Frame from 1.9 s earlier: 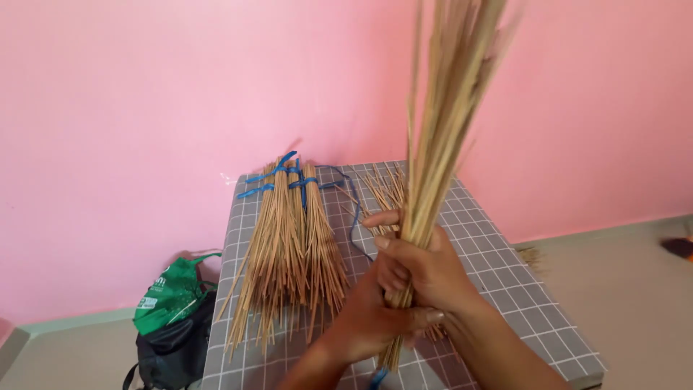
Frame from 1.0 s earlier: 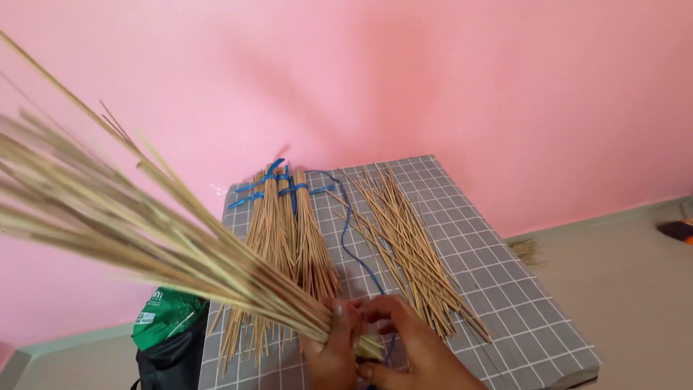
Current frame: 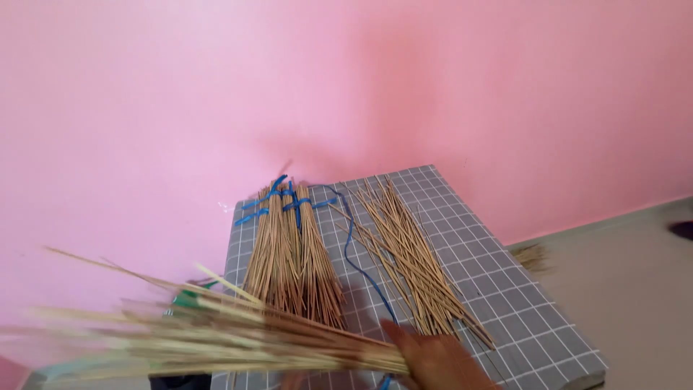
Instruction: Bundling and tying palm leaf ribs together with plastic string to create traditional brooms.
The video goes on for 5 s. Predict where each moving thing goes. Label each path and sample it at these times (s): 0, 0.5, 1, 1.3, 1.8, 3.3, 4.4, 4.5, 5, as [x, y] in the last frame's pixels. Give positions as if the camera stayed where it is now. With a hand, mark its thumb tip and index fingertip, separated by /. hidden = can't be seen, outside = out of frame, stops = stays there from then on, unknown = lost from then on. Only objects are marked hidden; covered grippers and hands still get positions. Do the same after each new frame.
bundle of palm leaf ribs: [233, 339] outside [319, 342] [327, 352] [383, 351] [225, 387] [218, 389] outside [219, 384]
blue plastic string: [348, 258] [348, 258] [347, 264] [368, 264] [353, 289] [360, 337] [349, 327] [352, 356] [355, 323]
left hand: [383, 358]/[378, 336] [384, 389]/[389, 331] [344, 375]/[347, 361] [348, 382]/[353, 375] [388, 373]/[396, 323] [350, 346]/[335, 329] [328, 339]/[323, 325] [344, 386]/[385, 338] [326, 339]/[327, 325]
right hand: [390, 365]/[387, 322] [372, 359]/[381, 336] outside [424, 325]/[418, 321] [386, 360]/[377, 334] [401, 386]/[393, 385] outside/[350, 377] outside outside

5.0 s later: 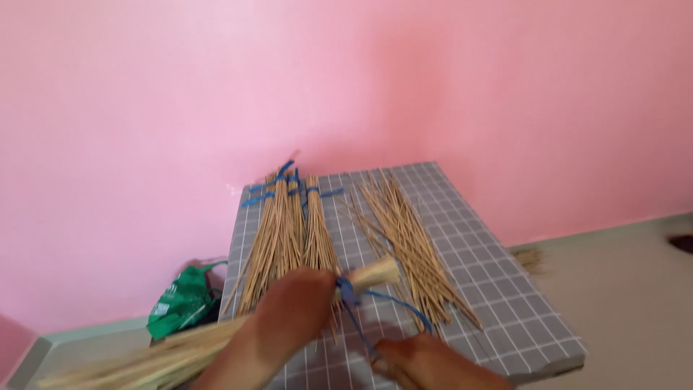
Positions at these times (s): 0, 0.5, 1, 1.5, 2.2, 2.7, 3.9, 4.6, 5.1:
bundle of palm leaf ribs: [222, 341] [256, 359] [302, 359] [290, 368] [335, 341] [356, 307] [368, 322] stops
blue plastic string: [349, 294] [391, 322] [413, 369] [404, 348] [362, 287] [356, 272] [377, 258] [381, 260] [384, 256]
left hand: [321, 306]/[323, 294] [369, 326]/[362, 315] [395, 366]/[390, 359] [391, 363]/[394, 330] [371, 305]/[372, 305] [351, 284]/[354, 267] [373, 277]/[372, 273] [378, 271]/[376, 260] [377, 271]/[377, 259]
right hand: [384, 374]/[383, 372] [386, 249]/[378, 257] [413, 300]/[419, 308] [414, 349]/[402, 330] [407, 318]/[395, 318] [377, 268]/[370, 272] [384, 271]/[380, 265] [383, 275]/[376, 270] [381, 255]/[377, 266]

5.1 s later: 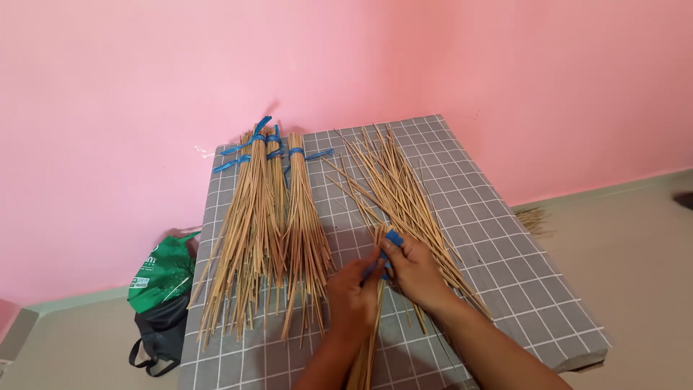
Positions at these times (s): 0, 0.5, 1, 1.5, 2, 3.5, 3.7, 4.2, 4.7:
bundle of palm leaf ribs: [372, 325] [371, 322] [366, 323] [366, 323] [373, 319] [221, 163] [218, 90] [299, 193] [290, 195]
blue plastic string: [389, 247] [381, 268] [375, 274] [371, 268] [378, 268] outside [233, 70] [297, 135] [286, 141]
left hand: [380, 267]/[380, 252] [377, 282]/[380, 263] [365, 267]/[370, 288] [353, 262]/[362, 280] [360, 261]/[375, 271] [277, 205]/[208, 124] [238, 83]/[169, 4] [309, 186]/[286, 169] [301, 188]/[294, 188]
right hand: [385, 244]/[380, 258] [380, 249]/[376, 232] [392, 276]/[383, 263] [385, 270]/[381, 270] [406, 262]/[410, 275] [435, 217]/[421, 216] [427, 224]/[416, 224] [422, 230]/[411, 229] [422, 226]/[410, 228]

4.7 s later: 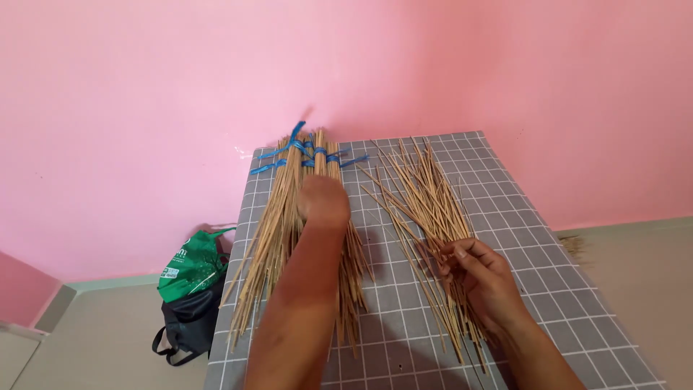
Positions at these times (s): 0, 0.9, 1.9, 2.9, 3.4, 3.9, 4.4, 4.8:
bundle of palm leaf ribs: [323, 206] [314, 218] stops
left hand: [332, 198]/[325, 197] [431, 307]/[433, 277] [423, 278]/[412, 253] [439, 293]/[412, 255] [445, 300]/[418, 260] [444, 301]/[425, 267] [444, 302]/[427, 271] [424, 290]/[409, 264]
right hand: [459, 250]/[446, 251] [430, 276]/[461, 230] [439, 267]/[455, 239] [430, 280]/[421, 247] [456, 260]/[438, 224] [427, 251]/[433, 247] [440, 230]/[445, 232] [417, 251]/[442, 211]

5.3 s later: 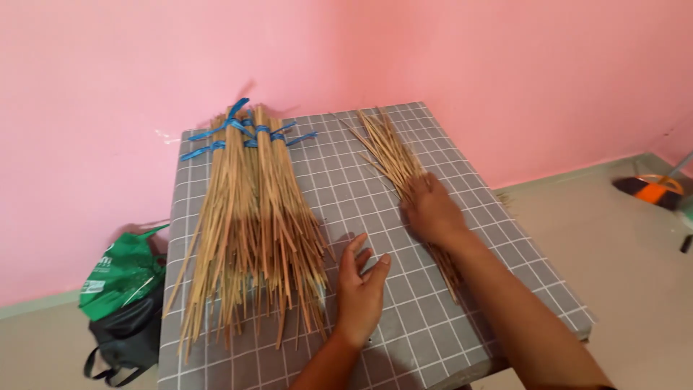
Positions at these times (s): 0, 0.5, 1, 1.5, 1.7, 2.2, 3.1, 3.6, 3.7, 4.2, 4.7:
bunch of loose palm leaf ribs: [414, 191] [420, 188] [424, 180] [449, 175] [435, 188] [424, 194] [426, 189] [424, 201] [422, 201] [446, 166] [465, 118]
left hand: [386, 263]/[369, 237] [388, 263]/[372, 238] [386, 263]/[369, 238] [383, 259]/[371, 238] [381, 259]/[371, 239] [383, 263]/[375, 242] [382, 262]/[376, 244] [384, 261]/[378, 244] [385, 261]/[380, 243] [388, 259]/[386, 239] [481, 242]/[424, 159]
right hand: [408, 205]/[413, 179] [419, 208]/[430, 199] [429, 196]/[431, 190] [456, 190]/[448, 194] [433, 203]/[436, 199] [428, 201]/[429, 203] [430, 201]/[435, 202] [432, 212]/[430, 211] [431, 215]/[428, 213] [455, 189]/[449, 188] [421, 163]/[422, 157]

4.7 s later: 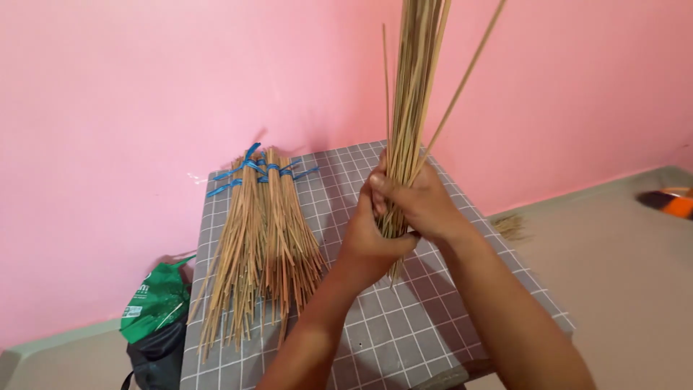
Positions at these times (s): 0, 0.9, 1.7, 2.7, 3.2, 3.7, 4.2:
bunch of loose palm leaf ribs: [407, 141] [410, 151] [408, 158] [390, 160] [388, 158] [396, 158] [375, 162]
left hand: [429, 237]/[386, 174] [420, 293]/[372, 253] [356, 361]/[338, 351] outside [289, 389]/[288, 376] [380, 305]/[388, 295] [363, 227]/[359, 232]
right hand: [373, 176]/[376, 172] [381, 200]/[382, 192] [380, 213]/[382, 209] [370, 223]/[373, 222] [371, 226]/[374, 224] [377, 225]/[378, 220] [357, 232]/[363, 227]

